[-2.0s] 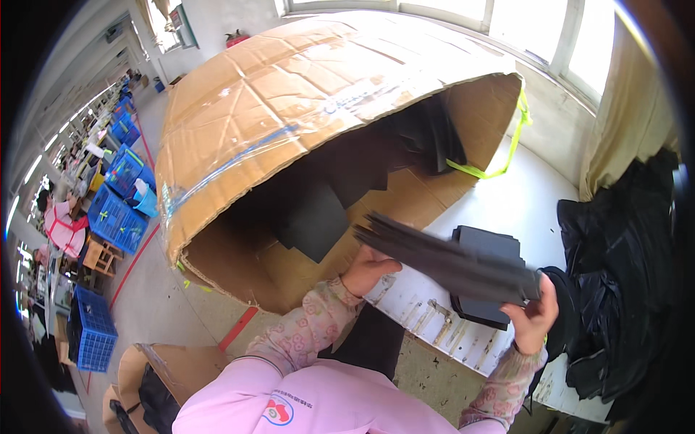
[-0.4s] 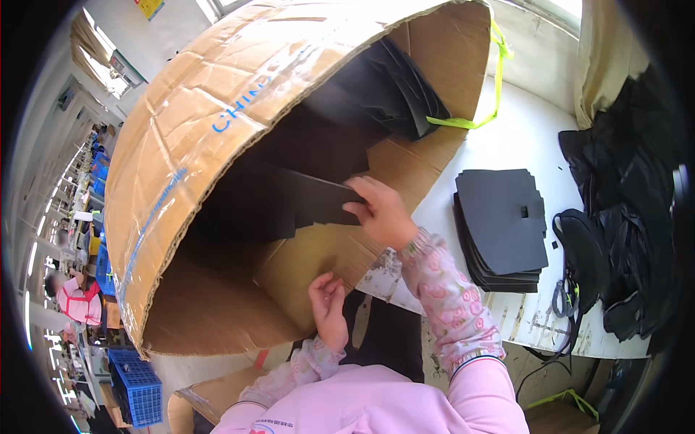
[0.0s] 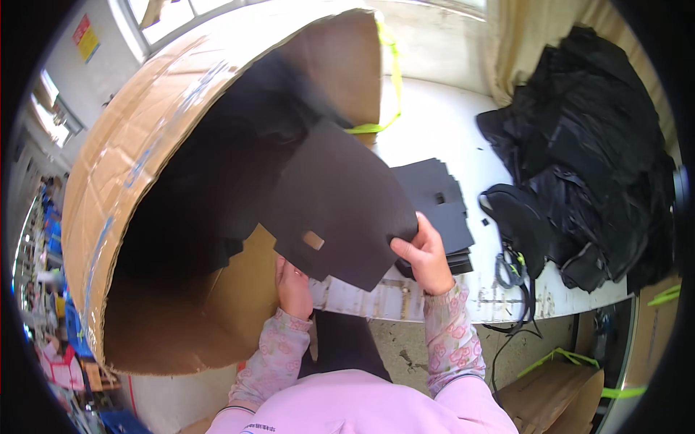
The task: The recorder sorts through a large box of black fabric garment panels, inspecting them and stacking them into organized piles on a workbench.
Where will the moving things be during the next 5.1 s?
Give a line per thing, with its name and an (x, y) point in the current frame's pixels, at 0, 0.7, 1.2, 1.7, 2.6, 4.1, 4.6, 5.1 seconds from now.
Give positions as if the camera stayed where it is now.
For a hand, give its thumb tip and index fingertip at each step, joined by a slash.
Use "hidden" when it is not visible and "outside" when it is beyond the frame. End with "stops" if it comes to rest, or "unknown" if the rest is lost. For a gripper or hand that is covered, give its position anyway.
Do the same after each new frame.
black panel with square hole: (339, 206) (486, 182) (456, 196) (473, 171) stops
loose heap of black panels: (233, 146) (233, 146) (233, 146) (233, 146) (285, 128) (308, 253) stops
bunch of black panels: hidden hidden hidden hidden hidden (383, 265) (385, 269) (408, 270)
left hand: (292, 256)/(296, 245) (380, 216)/(391, 221) (409, 205)/(418, 210) (243, 147)/(239, 145) (281, 163)/(286, 153) (324, 319)/(317, 299) (365, 300)/(356, 282) (366, 320)/(373, 284)
right hand: (392, 244)/(394, 220) (473, 255)/(474, 232) (441, 257)/(447, 228) (437, 205)/(450, 157) (313, 148)/(299, 109) (402, 288)/(442, 260) (411, 281)/(433, 265) (439, 285)/(439, 267)

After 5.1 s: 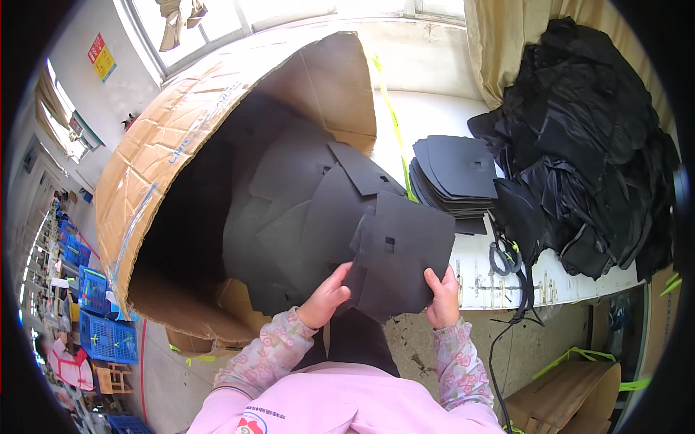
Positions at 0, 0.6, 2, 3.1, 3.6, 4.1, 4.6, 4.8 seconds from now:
bunch of black panels: (400, 255) (521, 160) (467, 170) stops
bunch of black panels: hidden hidden (358, 214) (355, 234) (360, 246) (354, 250) (364, 249) (362, 250)
black panel with square hole: hidden hidden hidden (306, 169) (306, 169) (306, 169) (321, 162) (326, 160)
left hand: (359, 296)/(367, 268) (362, 226)/(360, 213) (326, 243)/(313, 213) (277, 231)/(270, 216) (334, 251)/(305, 212) (324, 257)/(312, 228) (314, 157)/(288, 137) (320, 171)/(297, 149)
right hand: (431, 269)/(431, 254) (536, 187)/(552, 174) (365, 202)/(366, 194) (366, 292)/(380, 264) (374, 264)/(409, 240) (391, 264)/(403, 239) (403, 258)/(408, 236) (400, 261)/(407, 237)

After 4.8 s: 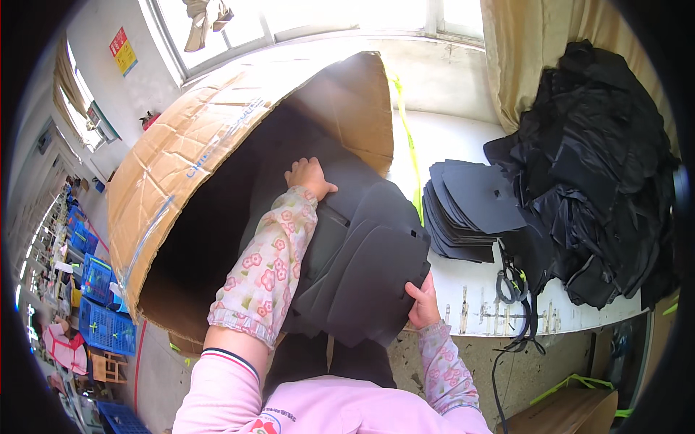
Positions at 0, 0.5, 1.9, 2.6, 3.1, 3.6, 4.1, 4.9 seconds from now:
bunch of black panels: (371, 271) (391, 283) (356, 280) (352, 273) (416, 261) (349, 285) stops
black panel with square hole: (342, 179) (366, 152) hidden hidden hidden hidden hidden hidden
left hand: (335, 189)/(314, 165) (331, 150)/(320, 140) (328, 308)/(304, 283) (326, 305)/(295, 284) (323, 304)/(293, 282) (309, 291)/(292, 276) (311, 297)/(303, 274) (326, 306)/(321, 286)
right hand: (409, 284)/(417, 261) (421, 289)/(424, 260) (384, 299)/(407, 269) (390, 224)/(399, 218) (480, 228)/(486, 209) (394, 297)/(405, 286) (420, 266)/(429, 254) (392, 297)/(416, 272)

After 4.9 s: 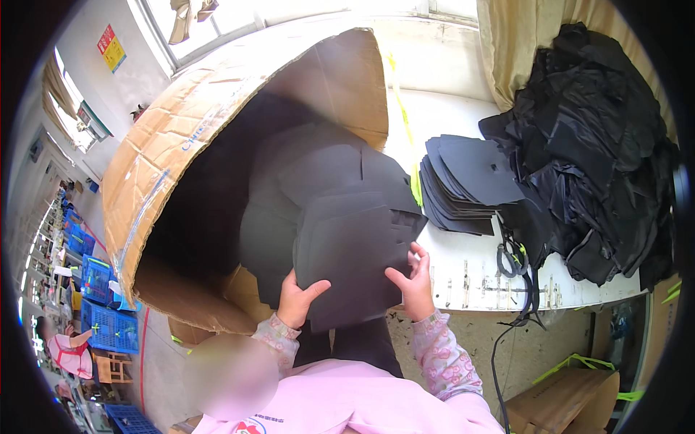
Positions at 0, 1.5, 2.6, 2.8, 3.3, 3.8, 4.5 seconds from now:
bunch of black panels: (350, 260) (477, 267) (465, 160) (470, 157) stops
bunch of black panels: hidden (384, 183) (384, 183) (384, 183) (372, 185) (378, 209) (380, 206)
left hand: (325, 283)/(318, 263) (438, 287)/(441, 246) (298, 228)/(290, 219) (295, 228)/(285, 218) (304, 234)/(292, 224) (295, 196)/(276, 184) (359, 206)/(336, 193)
right hand: (391, 271)/(414, 246) (487, 300)/(531, 245) (491, 205)/(481, 187) (414, 215)/(415, 185) (372, 219)/(369, 201) (411, 226)/(429, 218) (398, 234)/(423, 219)

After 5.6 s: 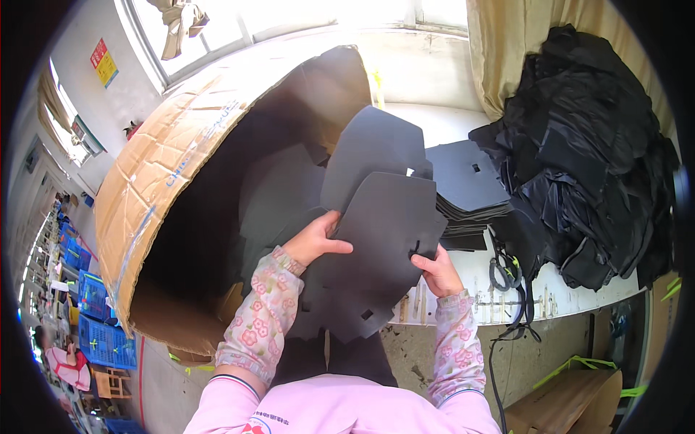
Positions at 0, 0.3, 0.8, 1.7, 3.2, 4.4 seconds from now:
bunch of black panels: (382, 222) (381, 233) (426, 208) (474, 279) (481, 142) (463, 161)
black panel with square hole: (371, 150) (363, 146) (281, 169) hidden hidden hidden
bunch of black panels: hidden hidden hidden hidden (355, 286) (369, 279)
left hand: (355, 243)/(355, 216) (314, 177)/(313, 174) (240, 212)/(238, 206) (435, 319)/(421, 264) (338, 313)/(321, 268) (337, 297)/(322, 263)
right hand: (418, 252)/(418, 237) (412, 262)/(417, 236) (455, 246)/(464, 221) (487, 310)/(516, 270) (518, 204)/(511, 174) (411, 257)/(420, 255)

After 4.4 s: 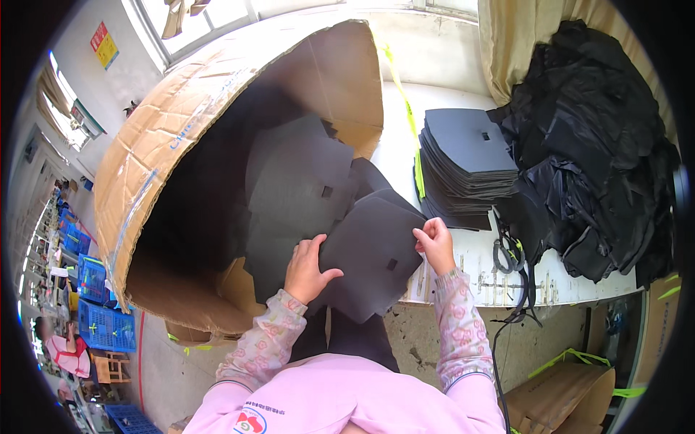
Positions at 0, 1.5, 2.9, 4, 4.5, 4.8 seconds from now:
bunch of black panels: (371, 255) (413, 269) (322, 234) (346, 270) (364, 274) (360, 279)
left hand: (339, 273)/(324, 238) (332, 261)/(317, 232) (287, 276)/(284, 270) (283, 272)/(286, 266) (277, 268)/(287, 266) (281, 260)/(292, 264)
right hand: (413, 234)/(422, 233) (457, 265)/(450, 235) (354, 200)/(351, 175) (391, 264)/(388, 248) (412, 260)/(402, 234) (413, 261)/(401, 236)

